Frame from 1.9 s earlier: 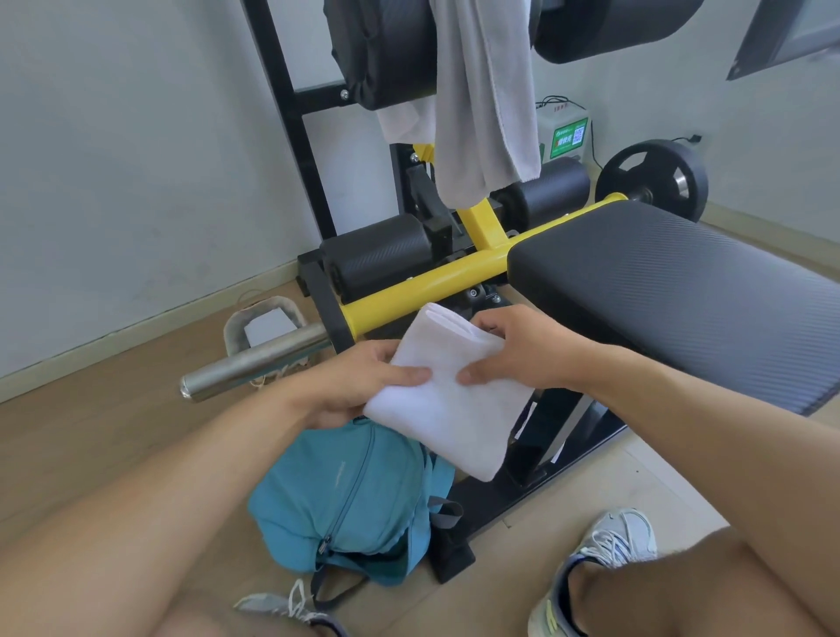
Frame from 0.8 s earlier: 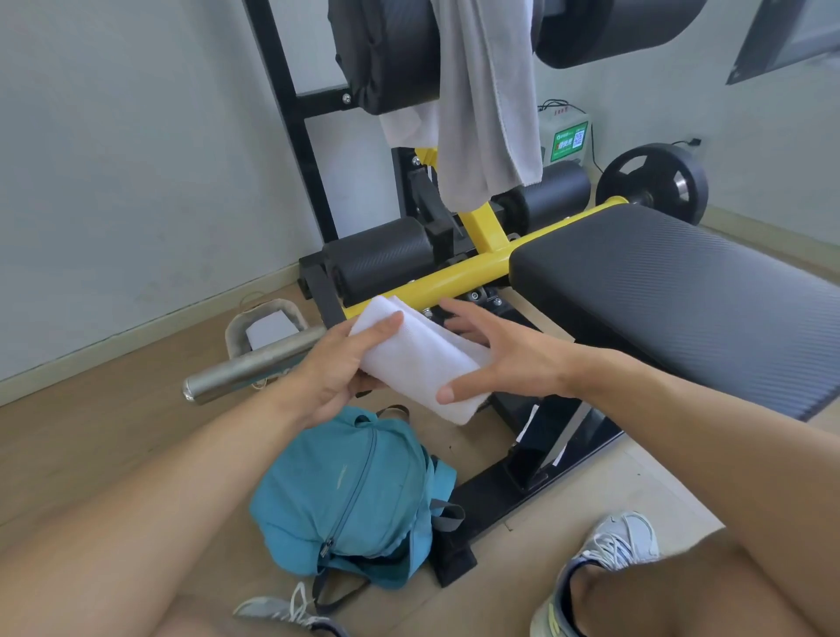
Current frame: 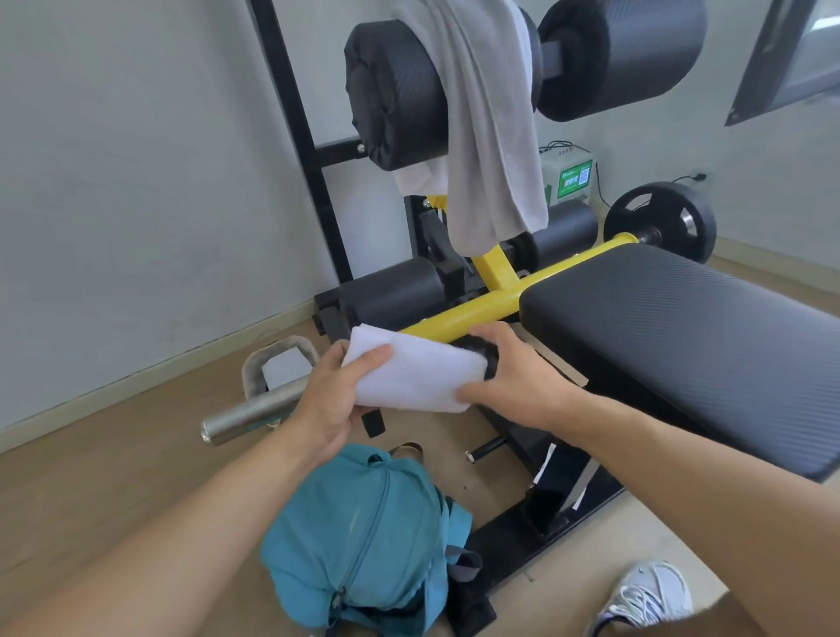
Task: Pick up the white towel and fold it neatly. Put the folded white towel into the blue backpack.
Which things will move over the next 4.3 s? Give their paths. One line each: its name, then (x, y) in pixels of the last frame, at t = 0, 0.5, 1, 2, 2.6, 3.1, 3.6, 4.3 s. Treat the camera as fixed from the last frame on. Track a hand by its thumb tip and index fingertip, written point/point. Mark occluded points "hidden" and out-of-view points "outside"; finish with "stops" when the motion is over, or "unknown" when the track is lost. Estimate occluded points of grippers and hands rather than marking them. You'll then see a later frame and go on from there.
white towel: (413, 370) (436, 418) (503, 479) (462, 488) (396, 520) (385, 534) (386, 518) (368, 516)
blue backpack: (365, 539) (365, 539) (365, 539) (366, 540) (342, 531) (352, 532) (336, 532) (342, 525)
left hand: (390, 350)/(382, 347) (415, 359)/(415, 370) (417, 552)/(421, 504) (382, 504)/(362, 504) (387, 556)/(356, 548) (326, 502)/(329, 516) (307, 481)/(311, 504) (332, 503)/(321, 524)
right hand: (450, 395)/(464, 344) (429, 421)/(438, 415) (483, 472)/(507, 467) (446, 481)/(468, 475) (388, 504)/(414, 513) (386, 519)/(406, 528) (397, 517)/(417, 520) (347, 531)/(362, 538)

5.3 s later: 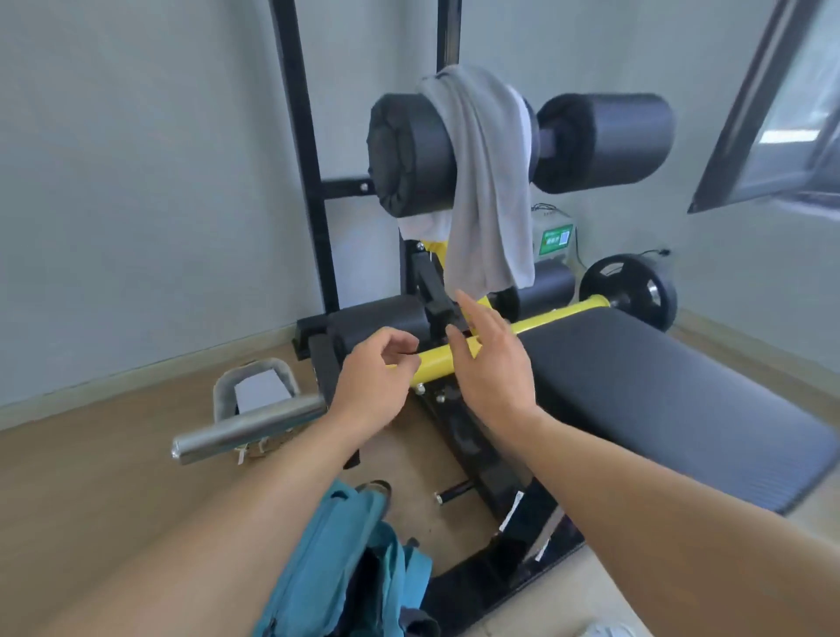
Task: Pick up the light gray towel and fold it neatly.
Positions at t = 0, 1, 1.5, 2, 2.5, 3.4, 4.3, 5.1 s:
light gray towel: (488, 177) (444, 244) (448, 391) (420, 423) (417, 390) (421, 428) (455, 456) (421, 467)
white towel: (424, 226) (411, 133) (431, 526) (455, 396) (627, 317) (642, 353) (646, 361) (646, 361)
left hand: (416, 353)/(420, 342) (448, 298)/(440, 293) (441, 335)/(451, 311) (393, 304)/(395, 288) (386, 321)/(392, 307) (425, 335)/(443, 340) (442, 378)/(454, 371) (402, 350)/(413, 357)
right hand: (453, 325)/(458, 287) (439, 379)/(425, 382) (489, 350)/(472, 369) (461, 390)/(452, 400) (686, 245)/(713, 195) (636, 355)/(626, 350) (470, 369)/(451, 385) (447, 390)/(431, 403)

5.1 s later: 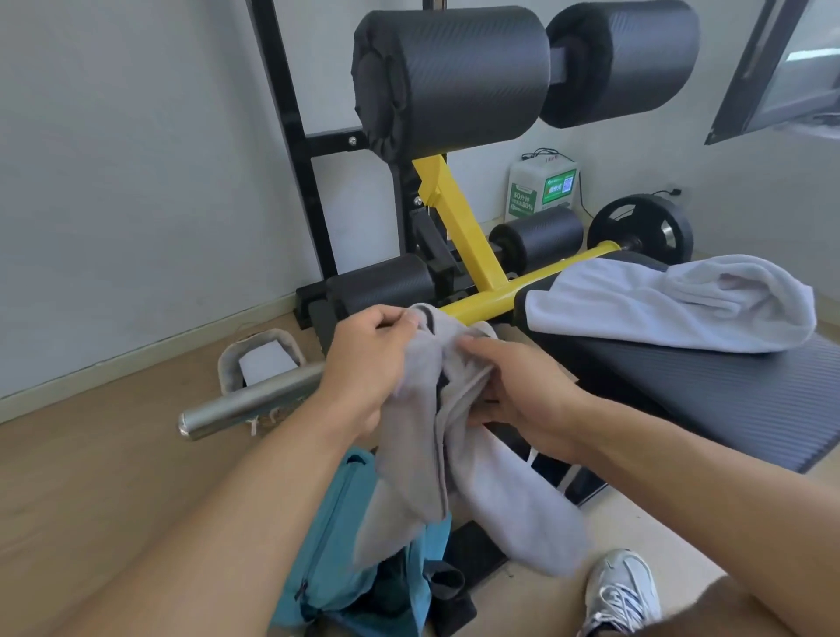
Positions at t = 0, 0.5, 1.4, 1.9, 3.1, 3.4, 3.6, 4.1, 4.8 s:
light gray towel: (440, 433) (455, 411) (462, 404) (444, 434) (465, 441) (500, 455) (500, 449) (488, 446) (491, 439)
left hand: (410, 311)/(422, 318) (499, 374)/(457, 357) (457, 342)/(454, 328) (435, 333)/(438, 345) (455, 331)/(460, 312) (458, 333)/(471, 313) (460, 331)/(471, 308) (467, 328)/(478, 301) (462, 335)/(477, 304)
right hand: (461, 351)/(444, 366) (459, 336)/(461, 326) (465, 340)/(474, 356) (479, 336)/(480, 355) (469, 346)/(468, 352) (474, 330)/(472, 338) (475, 329)/(469, 336) (481, 325)/(481, 329) (475, 338)/(487, 326)

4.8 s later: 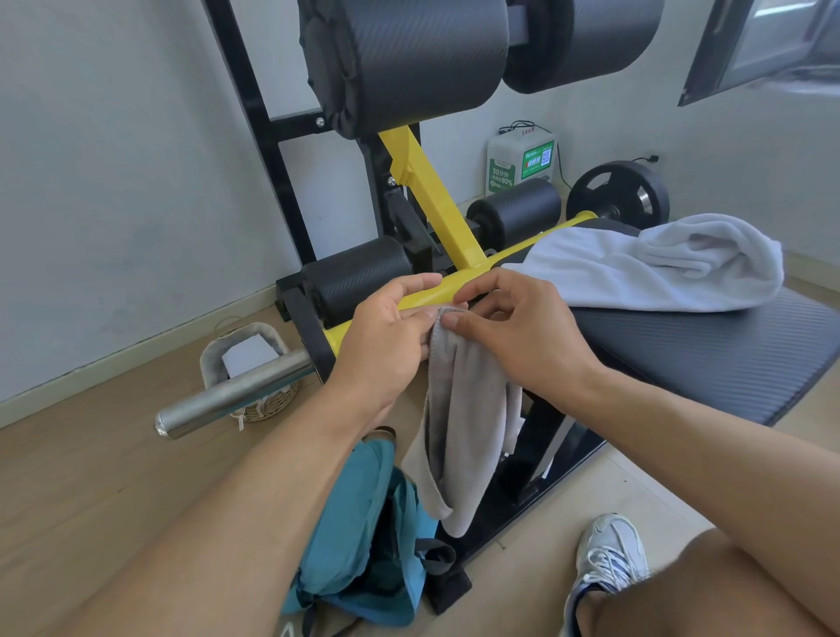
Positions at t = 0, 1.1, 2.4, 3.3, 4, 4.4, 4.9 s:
light gray towel: (465, 414) (451, 433) (381, 408) (383, 388) (378, 389) (385, 370) (351, 403)
left hand: (430, 311)/(443, 279) (434, 344)/(432, 349) (316, 270)/(321, 298) (278, 287)/(286, 308) (258, 300)/(265, 320) (268, 280)/(274, 306) (242, 276)/(246, 303)
right hand: (442, 314)/(455, 300) (423, 365)/(448, 362) (453, 448)/(451, 438) (478, 401)/(480, 385) (465, 334)/(496, 321) (493, 335)/(507, 330) (453, 411)/(482, 403)

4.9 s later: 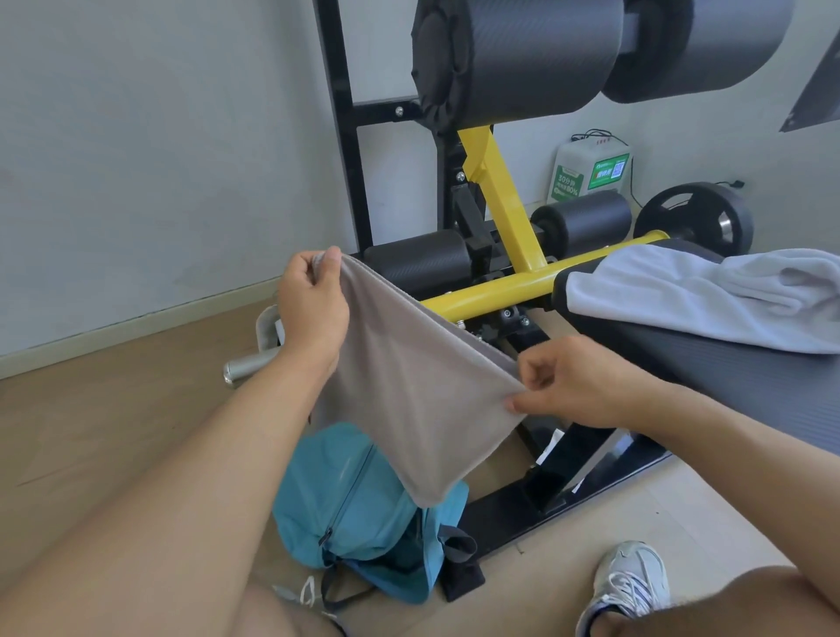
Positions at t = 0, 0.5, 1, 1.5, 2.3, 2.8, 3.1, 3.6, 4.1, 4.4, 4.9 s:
light gray towel: (413, 381) (450, 358) (465, 413) (467, 399) (478, 415) (476, 396) (474, 391) (439, 442) (415, 373) (436, 411) (425, 391)
left hand: (329, 248)/(330, 274) (353, 264)/(356, 288) (457, 291)/(461, 296) (472, 302)/(484, 306) (487, 321)/(492, 321) (435, 315)/(441, 322) (446, 308)/(452, 315) (457, 334)/(435, 340) (425, 320)/(441, 294) (441, 346)/(468, 326) (402, 300)/(415, 291)
right hand: (508, 405)/(539, 402) (560, 297)/(570, 322) (498, 313)/(495, 308) (478, 327)/(472, 321) (480, 321)/(489, 322) (503, 335)/(523, 322) (501, 355)/(526, 348) (408, 455)/(435, 432) (470, 405)/(474, 335) (452, 423)/(452, 382) (453, 416)/(460, 407)

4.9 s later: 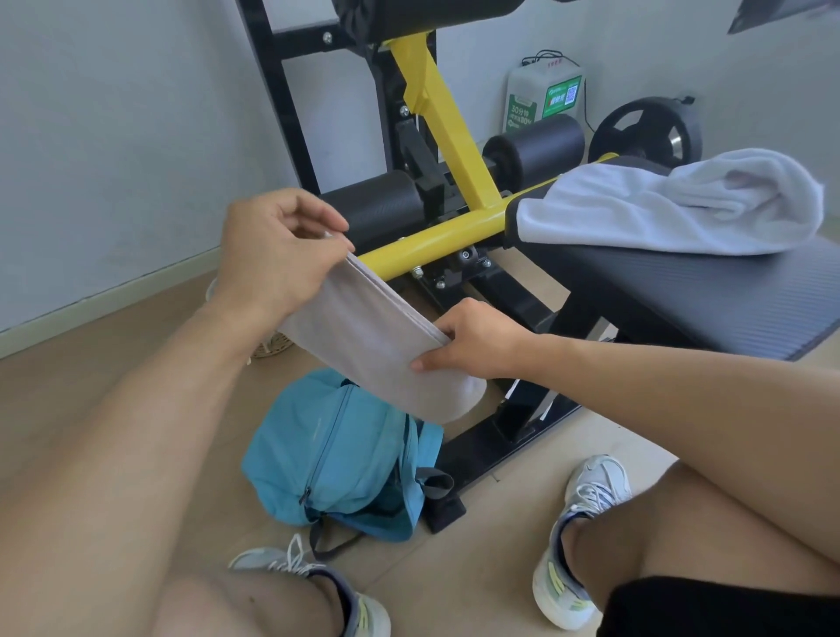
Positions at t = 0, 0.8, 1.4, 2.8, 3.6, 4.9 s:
light gray towel: (377, 339) (379, 336) (430, 353) (435, 355) (424, 343) (440, 350)
left hand: (336, 243)/(346, 230) (359, 242)/(353, 262) (444, 270)/(445, 305) (430, 255)/(446, 289) (427, 259)/(439, 281) (435, 259)/(443, 279)
right hand: (411, 361)/(419, 352) (440, 310)/(437, 299) (431, 294)/(466, 271) (445, 269)/(446, 253) (454, 273)/(447, 271) (461, 258)/(457, 252)

